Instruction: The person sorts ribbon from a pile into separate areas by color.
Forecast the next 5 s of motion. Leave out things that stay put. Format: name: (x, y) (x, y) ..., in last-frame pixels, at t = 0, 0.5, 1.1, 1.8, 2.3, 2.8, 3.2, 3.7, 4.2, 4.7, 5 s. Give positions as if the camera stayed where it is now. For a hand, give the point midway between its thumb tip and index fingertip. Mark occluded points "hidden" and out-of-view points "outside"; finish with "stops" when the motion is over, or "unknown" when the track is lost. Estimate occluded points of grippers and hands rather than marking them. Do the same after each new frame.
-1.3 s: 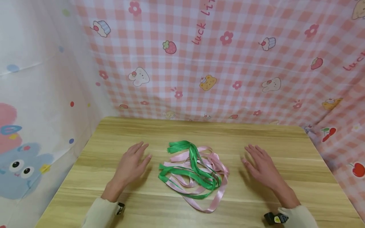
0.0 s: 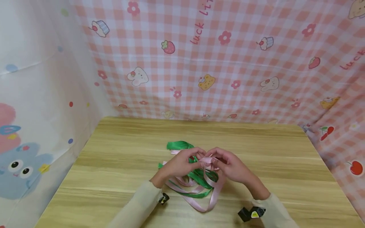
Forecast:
pink satin ribbon: (208, 162) (204, 152) (199, 159) (194, 147) (196, 146) (195, 142) (196, 135) (197, 132) stops
left hand: (204, 158) (195, 149) (195, 151) (150, 140) (138, 138) (134, 137) (138, 132) (139, 128) (139, 127) (137, 126) (133, 126)
right hand: (206, 157) (212, 151) (203, 155) (235, 143) (254, 145) (256, 141) (255, 135) stops

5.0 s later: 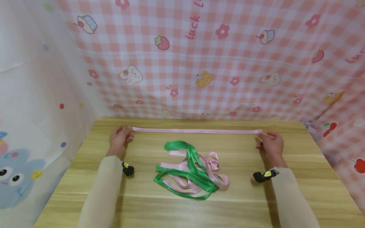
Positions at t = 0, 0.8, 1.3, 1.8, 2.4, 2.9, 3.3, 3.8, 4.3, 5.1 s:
pink satin ribbon: (220, 179) (208, 170) (209, 165) (204, 158) (202, 150) (200, 156) (200, 156) (198, 156) (198, 152) (197, 136)
left hand: (129, 126) (173, 146) (203, 157) (194, 153) (167, 144) (130, 151) (121, 151) (112, 150) (112, 143) (125, 131)
right hand: (257, 132) (208, 173) (208, 158) (212, 155) (238, 147) (268, 149) (279, 148) (282, 151) (281, 151) (265, 134)

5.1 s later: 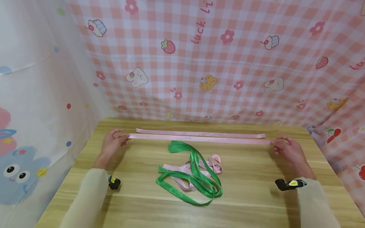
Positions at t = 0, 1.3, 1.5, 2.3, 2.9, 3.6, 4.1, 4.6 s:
pink satin ribbon: (212, 163) (212, 163) (212, 163) (212, 163) (212, 163) (208, 164) (204, 167) (207, 167)
left hand: (129, 131) (135, 130) (135, 130) (131, 129) (130, 134) (166, 146) (199, 156) (199, 160)
right hand: (269, 138) (262, 136) (262, 136) (265, 134) (236, 146) (208, 161) (205, 164) (213, 164)

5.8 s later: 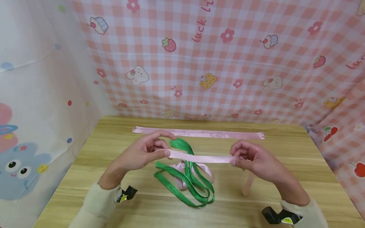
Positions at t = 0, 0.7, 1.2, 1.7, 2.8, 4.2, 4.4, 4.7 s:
pink satin ribbon: (202, 159) (200, 150) (198, 149) (199, 147) (198, 136) stops
left hand: (172, 145) (143, 139) (131, 137) (123, 136) (126, 129) (136, 130) stops
right hand: (229, 156) (252, 150) (266, 151) (271, 151) (269, 137) (259, 138) stops

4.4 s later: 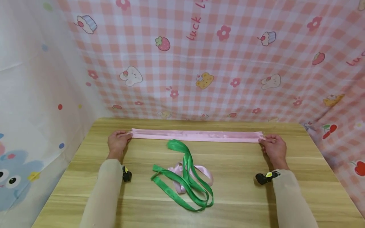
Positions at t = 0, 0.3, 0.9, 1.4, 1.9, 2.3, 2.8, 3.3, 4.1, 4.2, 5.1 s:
pink satin ribbon: (189, 173) (189, 173) (189, 173) (189, 173) (189, 173) (200, 172) (197, 170) (196, 160) (194, 163) (192, 160) (183, 152)
bunch of green satin ribbons: (188, 181) (188, 181) (188, 181) (188, 181) (188, 181) (188, 181) (188, 181) (188, 181) (186, 199) (186, 198) (183, 194)
left hand: (132, 132) (131, 132) (130, 132) (125, 133) (176, 143) (196, 154) (189, 169) (187, 157) (181, 154) (174, 151) (160, 145)
right hand: (258, 138) (259, 137) (261, 136) (249, 143) (205, 167) (203, 170) (198, 165) (203, 157) (206, 158) (211, 155) (198, 152)

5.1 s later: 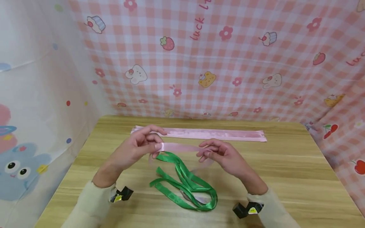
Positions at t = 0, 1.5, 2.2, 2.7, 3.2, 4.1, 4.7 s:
pink satin ribbon: (185, 148) (200, 168) (198, 159) (195, 153) (196, 153) (196, 146) (197, 141)
left hand: (164, 140) (154, 144) (158, 146) (134, 141) (127, 140) (124, 138) (130, 133)
right hand: (200, 148) (221, 155) (216, 153) (254, 152) (267, 153) (268, 145) (262, 140)

